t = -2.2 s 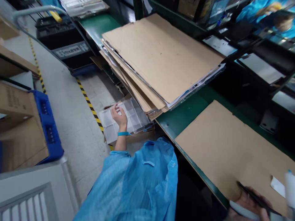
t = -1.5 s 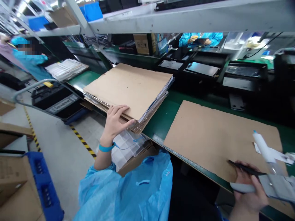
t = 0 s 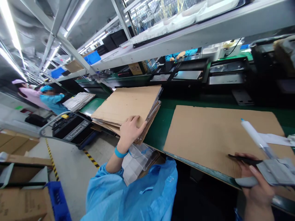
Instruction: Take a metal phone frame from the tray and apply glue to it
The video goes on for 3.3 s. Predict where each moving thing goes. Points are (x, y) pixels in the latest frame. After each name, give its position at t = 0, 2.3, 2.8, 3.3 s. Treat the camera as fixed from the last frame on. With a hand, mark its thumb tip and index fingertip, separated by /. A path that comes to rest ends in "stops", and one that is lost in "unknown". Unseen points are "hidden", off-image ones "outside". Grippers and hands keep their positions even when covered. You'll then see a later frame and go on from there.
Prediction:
brown cardboard sheet: (128, 106) hidden hidden (127, 158)
gray glue gun with white tube: (272, 169) (262, 181) (266, 174) (267, 164)
right hand: (247, 166)/(245, 158) (259, 172)/(255, 160) (257, 173)/(253, 160) (251, 170)/(248, 158)

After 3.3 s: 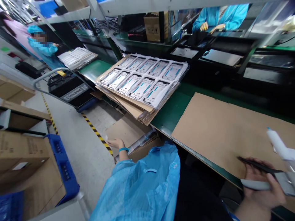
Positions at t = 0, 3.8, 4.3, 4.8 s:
metal phone frame: (156, 92) hidden hidden (158, 85)
gray glue gun with white tube: (286, 175) (289, 168) hidden hidden
black tweezers: (258, 166) (260, 154) hidden hidden
right hand: (264, 175)/(264, 164) outside/(270, 177) unknown

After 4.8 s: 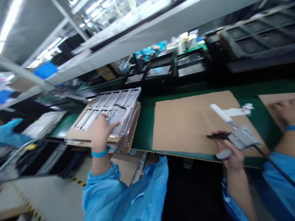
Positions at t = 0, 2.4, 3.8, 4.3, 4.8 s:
metal phone frame: (116, 120) (187, 138) (191, 140) stops
gray glue gun with white tube: hidden (218, 118) hidden hidden (260, 160)
black tweezers: hidden (217, 138) hidden hidden (230, 154)
left hand: (118, 117)/(109, 120) (89, 140)/(90, 139) (187, 139)/(185, 125) (188, 139)/(185, 127) (186, 137)/(183, 125)

